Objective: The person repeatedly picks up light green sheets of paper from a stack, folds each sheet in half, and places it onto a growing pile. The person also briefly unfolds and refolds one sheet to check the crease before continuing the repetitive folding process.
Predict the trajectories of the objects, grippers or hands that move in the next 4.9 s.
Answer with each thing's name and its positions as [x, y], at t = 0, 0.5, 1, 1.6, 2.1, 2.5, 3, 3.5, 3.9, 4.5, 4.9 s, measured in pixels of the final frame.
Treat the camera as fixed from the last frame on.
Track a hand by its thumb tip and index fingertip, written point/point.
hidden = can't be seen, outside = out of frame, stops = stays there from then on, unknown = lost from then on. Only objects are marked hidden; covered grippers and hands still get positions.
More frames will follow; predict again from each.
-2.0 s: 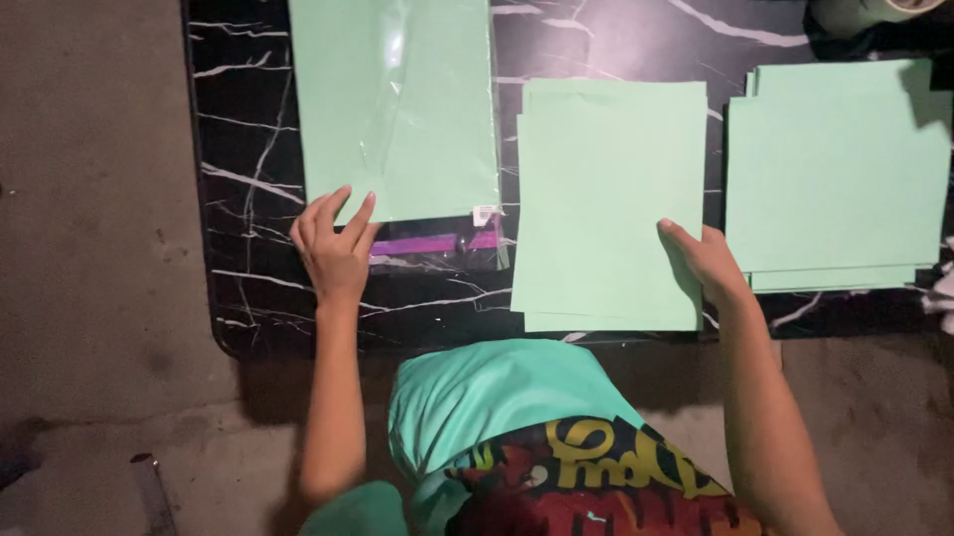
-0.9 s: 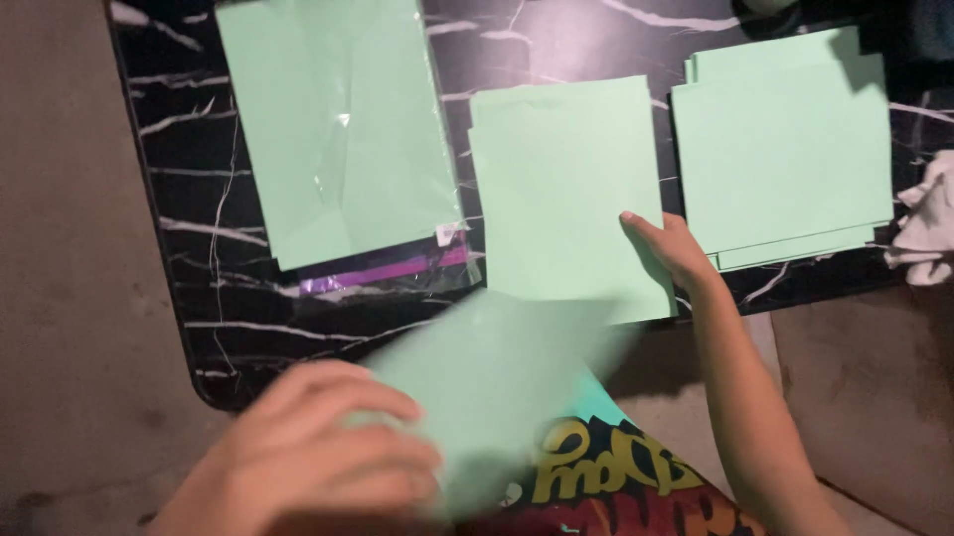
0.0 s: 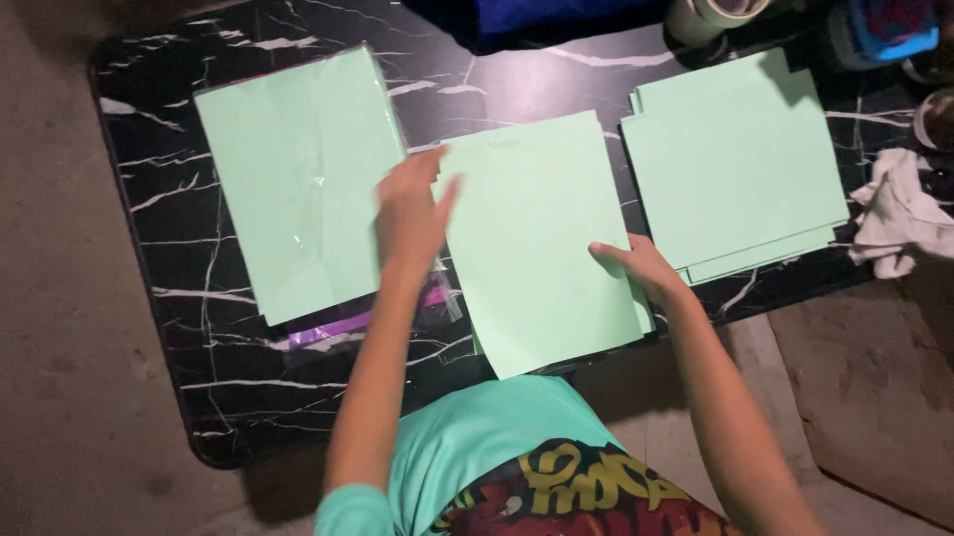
light green paper sheet: [310, 182] [310, 182] [312, 186] [330, 292] [564, 436] [543, 257] [523, 236] [523, 236] [523, 236] [523, 236] hidden
light green paper sheet: hidden hidden hidden hidden [309, 186] [309, 186] [309, 186] [317, 173] [331, 213] [505, 318] [531, 274]
left hand: [455, 180]/[442, 147] [323, 316]/[305, 296] [324, 301]/[324, 294] [351, 422]/[347, 394] [442, 365]/[456, 348] [475, 186]/[470, 169] [290, 244]/[273, 209] [350, 283]/[347, 282] [347, 327]/[339, 328] [447, 298]/[450, 269] [493, 201]/[493, 185]
right hand: [589, 250]/[598, 254] [596, 245]/[602, 252] [593, 249]/[604, 255] [597, 249]/[603, 257] [600, 244]/[591, 247] [623, 221]/[597, 244] [599, 253]/[603, 256] [609, 247]/[611, 249] [608, 249]/[615, 250] [616, 252]/[609, 247] [601, 232]/[600, 242]

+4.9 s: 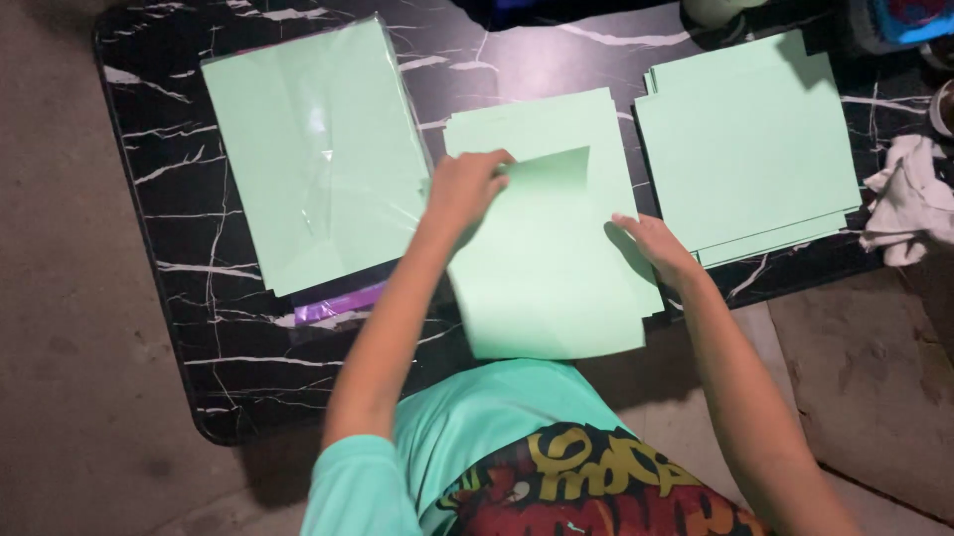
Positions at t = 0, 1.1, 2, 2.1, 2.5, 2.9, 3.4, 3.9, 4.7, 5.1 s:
light green paper sheet: [544, 256] [555, 224] [555, 224] [555, 224] hidden hidden hidden hidden hidden hidden
light green paper sheet: [316, 156] [324, 151] [364, 320] [403, 357] [578, 260] [552, 225] stops
light green paper sheet: hidden hidden hidden hidden [314, 153] [314, 153] [314, 153] [324, 180] [356, 243] [363, 267]
left hand: [508, 180]/[509, 164] [332, 270]/[330, 256] [392, 400]/[395, 406] [422, 428]/[422, 435] [500, 163]/[504, 146] [504, 146]/[501, 111] [348, 279]/[313, 238] [338, 291]/[334, 286] [407, 392]/[382, 304] [396, 404]/[360, 345]
right hand: [614, 217]/[612, 228] [612, 220]/[617, 236] [610, 225]/[616, 237] [608, 226]/[611, 238] [623, 239]/[615, 228] [601, 235]/[612, 233] [605, 234]/[619, 232] stops

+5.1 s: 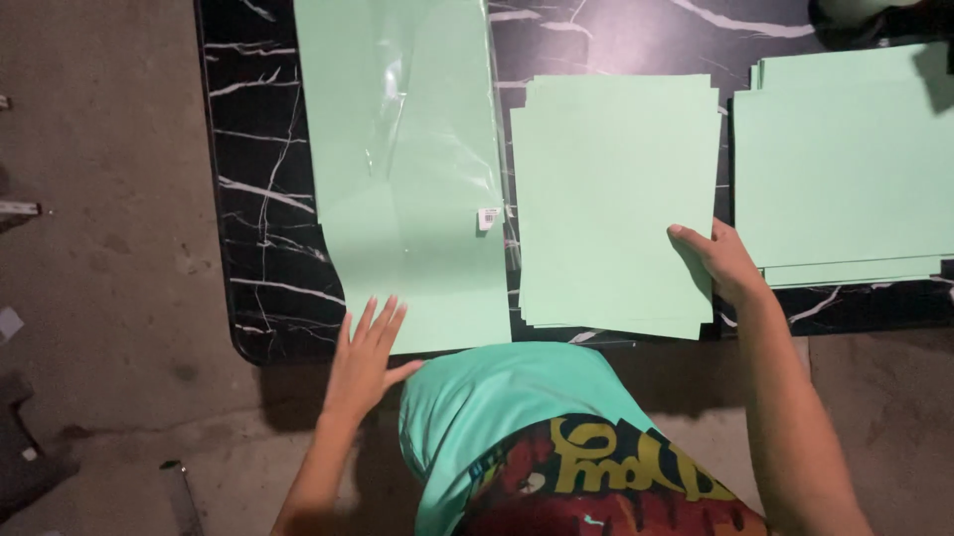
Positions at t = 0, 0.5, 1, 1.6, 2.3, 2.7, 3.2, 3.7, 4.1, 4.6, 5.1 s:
light green paper sheet: [414, 223] [415, 227] [433, 285] [645, 294] [585, 175] [628, 193] [628, 193] [628, 193] [628, 193] [628, 193] hidden
light green paper sheet: hidden hidden hidden [405, 90] [405, 90] [405, 90] [405, 90] [402, 108] [408, 143] [624, 395] [602, 220]
left hand: [421, 365]/[395, 301] [401, 363]/[386, 330] [374, 315]/[341, 275] [609, 324]/[667, 291] [517, 125]/[521, 131] [449, 202]/[434, 176] [379, 243]/[338, 232] [388, 234]/[390, 218] [387, 263]/[380, 255] [530, 455]/[544, 452] [586, 114]/[581, 102]
right hand: [668, 230]/[678, 229] [667, 225]/[675, 226] [670, 228]/[672, 229] [673, 216]/[665, 213] [669, 198]/[647, 211] [667, 212]/[659, 213] [689, 219]/[683, 229] [685, 223]/[684, 233] [686, 223]/[685, 231] [686, 224]/[677, 226] [675, 214]/[664, 211]

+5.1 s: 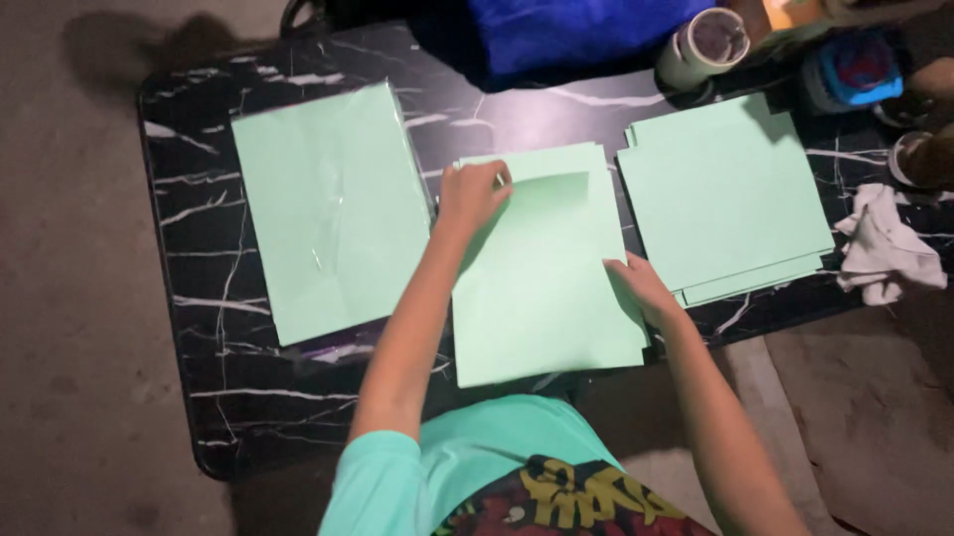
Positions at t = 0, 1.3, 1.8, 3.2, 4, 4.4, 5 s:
light green paper sheet: [544, 275] [562, 253] [562, 253] hidden hidden hidden hidden
light green paper sheet: [335, 213] [357, 236] [417, 399] [560, 244] [560, 244] [560, 244] hidden
light green paper sheet: hidden hidden [324, 229] [351, 230] [354, 286] [512, 375] [531, 280]
left hand: [511, 191]/[505, 182] [357, 341]/[346, 344] [419, 491]/[422, 470] [358, 348]/[353, 318] [340, 404]/[345, 379] [419, 473]/[415, 476] [508, 206]/[528, 177]
right hand: [607, 261]/[599, 259] [614, 258]/[620, 260] [614, 260]/[618, 262] [603, 269]/[617, 262] [609, 270]/[615, 265] [610, 271]/[612, 265] [647, 242]/[617, 253]

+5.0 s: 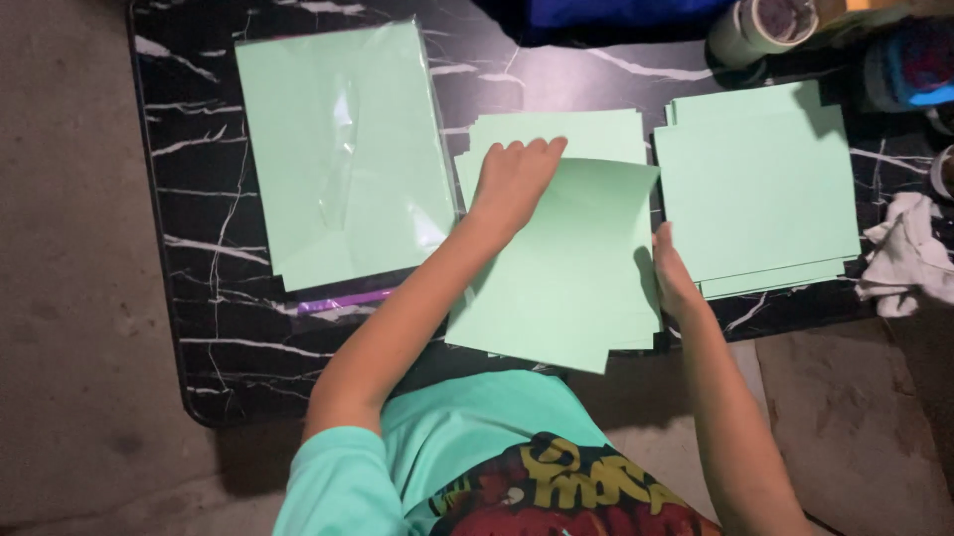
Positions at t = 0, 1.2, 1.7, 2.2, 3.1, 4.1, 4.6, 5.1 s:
light green paper sheet: [559, 261] [506, 245] [506, 245] hidden hidden hidden hidden hidden
light green paper sheet: [347, 156] [362, 218] [562, 367] [557, 274] [568, 235] stops
light green paper sheet: hidden hidden [352, 147] [352, 147] [352, 147] [361, 191] [369, 228] [552, 369]
left hand: [529, 173]/[556, 143] [359, 336]/[356, 328] [444, 456]/[475, 433] [539, 181]/[541, 174] [373, 265]/[367, 241] [364, 311]/[360, 300] [350, 346]/[355, 327] [502, 434]/[515, 422]
right hand: [663, 227]/[629, 234] [637, 242]/[637, 247] [640, 247]/[633, 250] [647, 233]/[632, 240] [635, 245]/[636, 248] stops

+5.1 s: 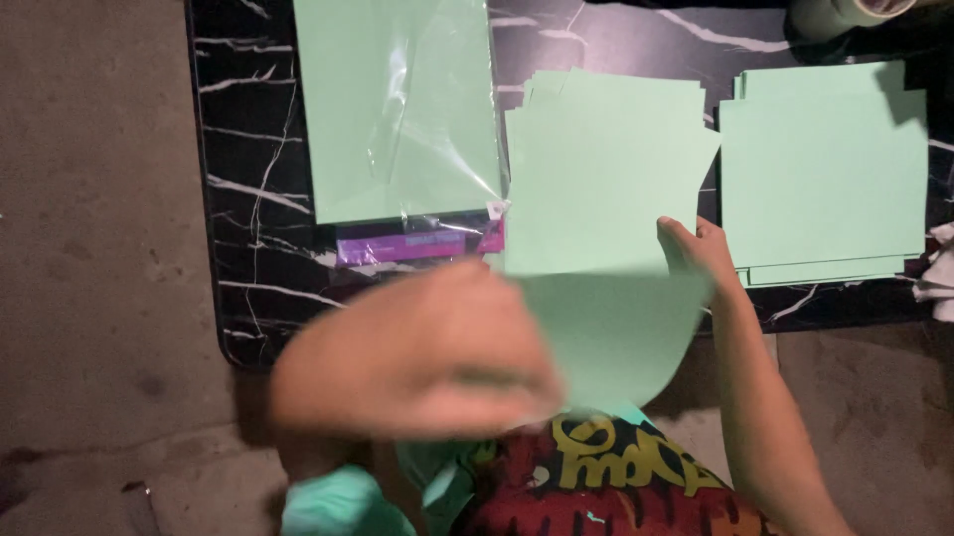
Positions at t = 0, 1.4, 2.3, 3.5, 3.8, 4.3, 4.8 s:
light green paper sheet: [604, 335] [596, 196] [596, 196] [596, 196] [596, 196] hidden hidden
light green paper sheet: [396, 97] [396, 97] [384, 95] [420, 294] [587, 326] [589, 214] [587, 205]
left hand: [542, 399]/[555, 388] [362, 228]/[352, 205] [403, 225]/[396, 211] [408, 409]/[406, 404] [510, 256]/[525, 266] [606, 111]/[598, 99] [359, 205]/[349, 188]
right hand: [663, 223]/[664, 228] [660, 218]/[652, 236] [665, 219]/[658, 231] [662, 222]/[654, 234] [664, 220]/[652, 228] [648, 225]/[643, 226] [652, 226]/[652, 228]

